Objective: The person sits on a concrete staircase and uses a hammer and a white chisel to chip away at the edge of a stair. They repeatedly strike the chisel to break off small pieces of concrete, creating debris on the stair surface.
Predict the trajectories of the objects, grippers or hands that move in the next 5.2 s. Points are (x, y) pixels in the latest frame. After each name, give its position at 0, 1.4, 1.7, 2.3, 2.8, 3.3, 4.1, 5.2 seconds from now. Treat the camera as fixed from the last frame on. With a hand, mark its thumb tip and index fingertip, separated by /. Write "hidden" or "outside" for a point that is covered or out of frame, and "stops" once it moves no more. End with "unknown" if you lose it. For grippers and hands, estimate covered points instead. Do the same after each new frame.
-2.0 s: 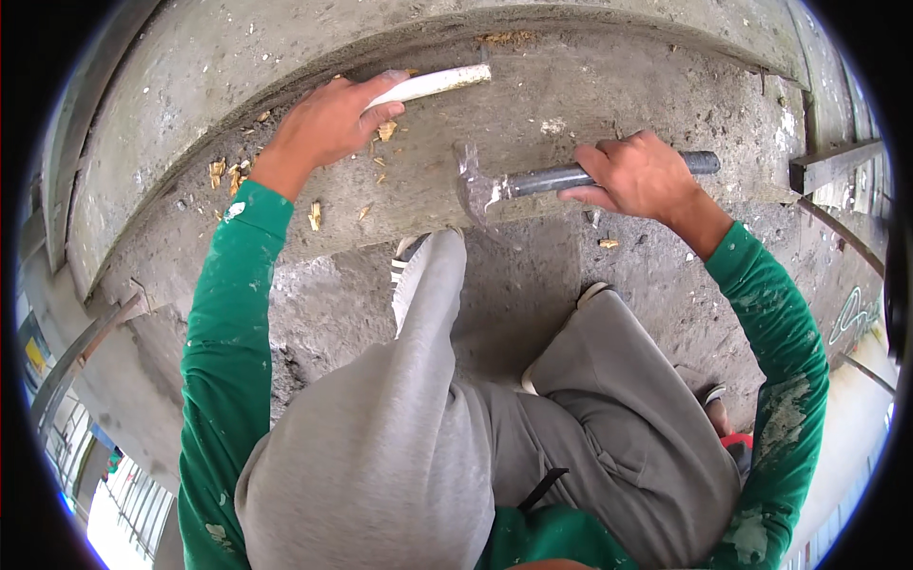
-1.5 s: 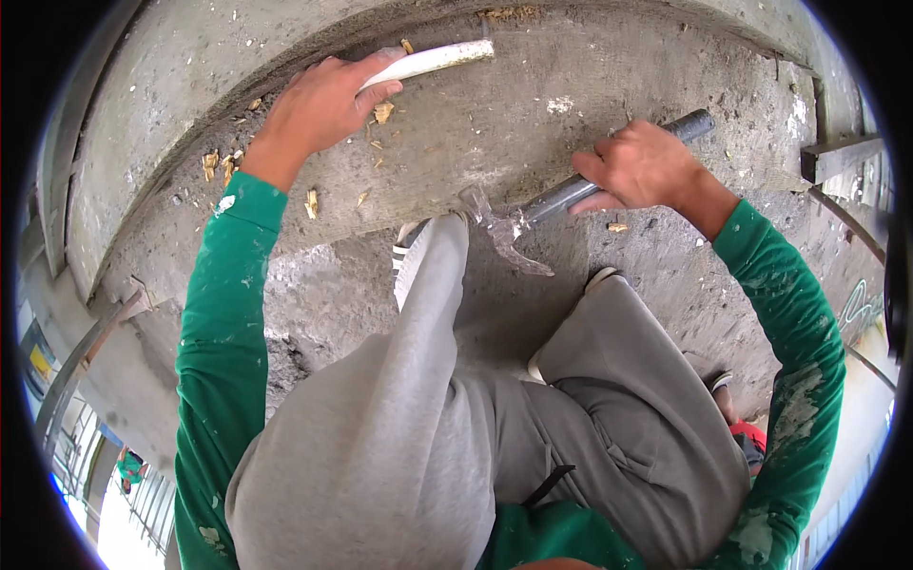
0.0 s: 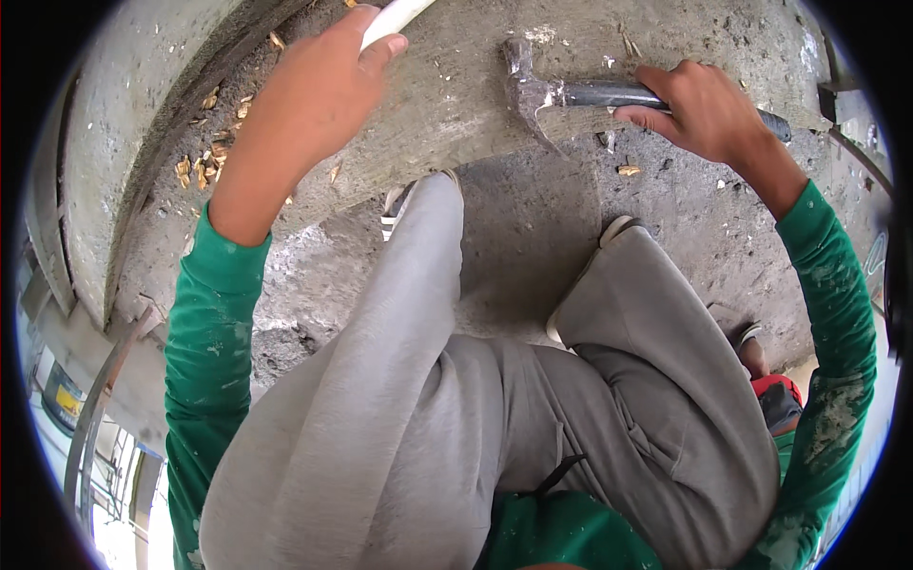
white tube-shaped chisel: (382, 26) (345, 38) (346, 32) (318, 28) (370, 38) (422, 17) (427, 27) (602, 57)
claw hammer with black grip: (625, 94) (616, 92) (608, 93) (539, 82) (582, 116) (586, 118) (626, 141) (627, 157)
left hand: (397, 37)/(373, 24) (339, 59)/(333, 29) (334, 51)/(328, 25) (320, 46)/(309, 23) (373, 58)/(351, 47) (418, 46)/(391, 26) (429, 63)/(403, 49) (604, 58)/(615, 52)
right hand: (623, 116)/(648, 83) (614, 109)/(623, 71) (607, 111)/(622, 76) (524, 111)/(551, 65) (567, 141)/(595, 107) (571, 120)/(608, 157) (616, 77)/(617, 139) (636, 179)/(608, 185)

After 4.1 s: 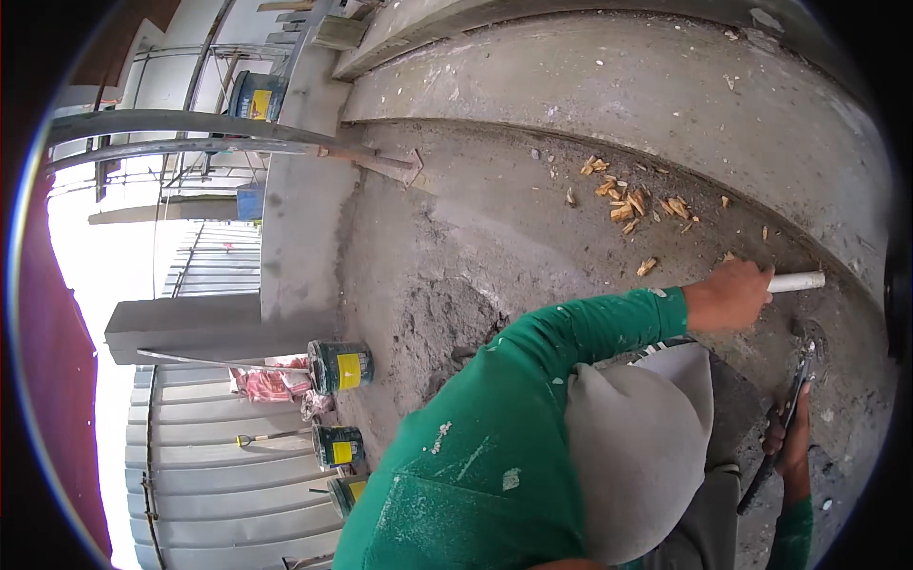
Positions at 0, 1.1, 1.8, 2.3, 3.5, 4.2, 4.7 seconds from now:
white tube-shaped chisel: (778, 284) (816, 370) (827, 377) (825, 365) (831, 357) stops
claw hammer with black grip: (786, 418) (781, 426) (789, 419) (802, 415) (820, 402) (834, 401) (834, 402)
left hand: (764, 302)/(759, 279) (817, 371)/(821, 371) (838, 370)/(841, 364) (822, 369)/(829, 366) (832, 357)/(834, 366) (824, 361)/(823, 369) (823, 356)/(824, 363)
right hand: (810, 382)/(784, 413) (778, 437)/(760, 432) (793, 421)/(769, 420) (814, 409)/(797, 403) (825, 401)/(808, 398) (838, 400)/(817, 400) (816, 405)/(831, 388)

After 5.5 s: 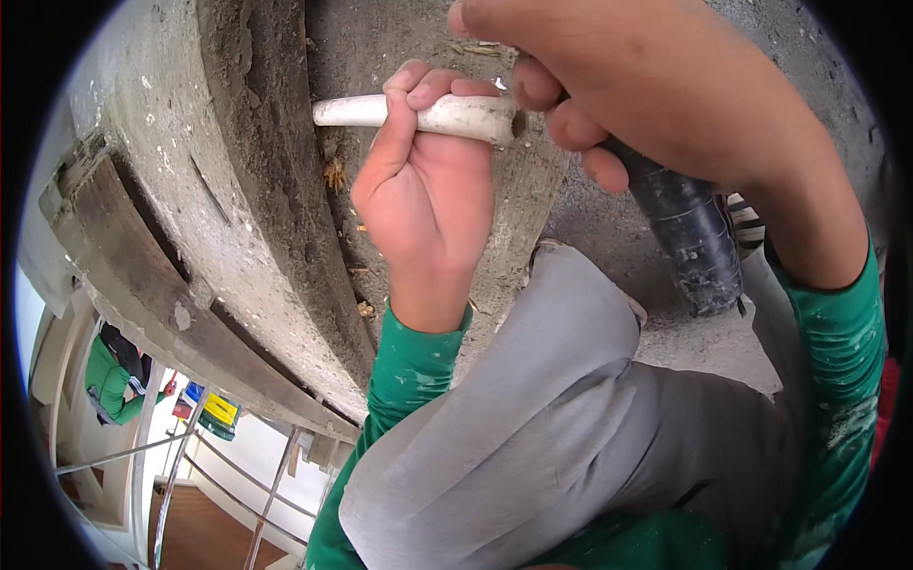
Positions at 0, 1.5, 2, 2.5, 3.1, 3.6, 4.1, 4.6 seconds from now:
white tube-shaped chisel: (405, 113) (397, 178) (411, 171) (421, 136) (426, 120) (427, 114) (420, 176) (433, 164)
claw hammer with black grip: (613, 142) (569, 23) (520, 131) (520, 79) (558, 64) (548, 79) (510, 121) (545, 67)
left hand: (375, 99)/(392, 74) (398, 195)/(424, 203) (396, 169)/(438, 155) (401, 120)/(433, 120) (408, 97)/(437, 102) (407, 94)/(440, 98) (424, 163)/(441, 166) (445, 156)/(466, 153)
right hand: (478, 69)/(514, 54) (523, 37)/(543, 43) (517, 173)/(537, 170) (491, 75)/(515, 117) (499, 23)/(523, 69) (484, 32)/(517, 91) (491, 150)/(536, 174) (509, 76)/(547, 118)

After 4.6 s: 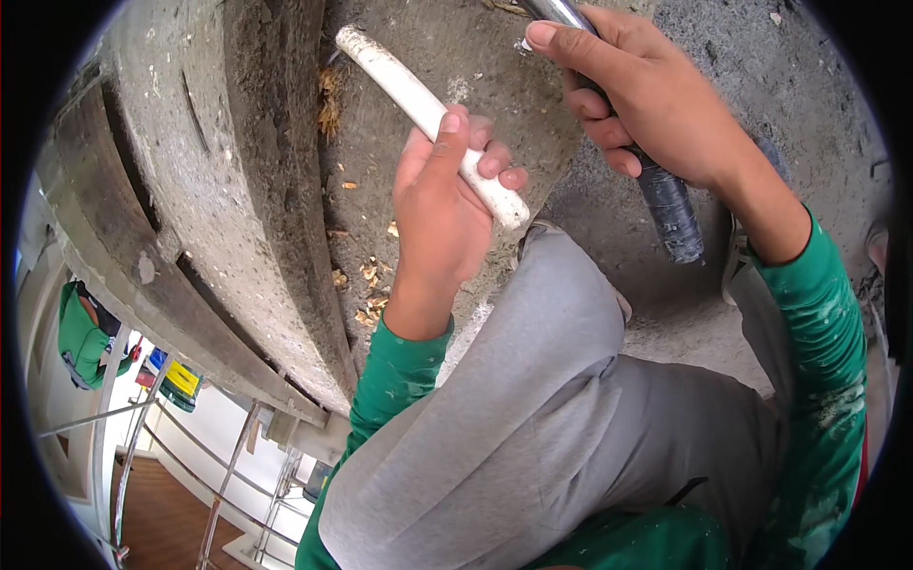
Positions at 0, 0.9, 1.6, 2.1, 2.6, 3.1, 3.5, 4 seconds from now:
white tube-shaped chisel: (435, 121) (429, 117) (442, 105) (429, 132) (424, 158) (424, 151) (439, 162) (398, 150)
claw hammer with black grip: (575, 28) (553, 48) (576, 28) (559, 43) (547, 89) (538, 96) (537, 100) (543, 104)
left hand: (450, 113)/(472, 114) (434, 104)/(459, 102) (448, 94)/(474, 88) (439, 124)/(451, 135) (455, 169)/(458, 174) (446, 160)/(442, 168) (447, 159)/(463, 169) (411, 148)/(430, 157)
right hand: (536, 33)/(570, 79) (521, 64)/(543, 101) (541, 39)/(565, 79) (516, 58)/(541, 88) (530, 125)/(548, 144) (510, 132)/(537, 147) (512, 140)/(532, 138) (517, 139)/(523, 132)

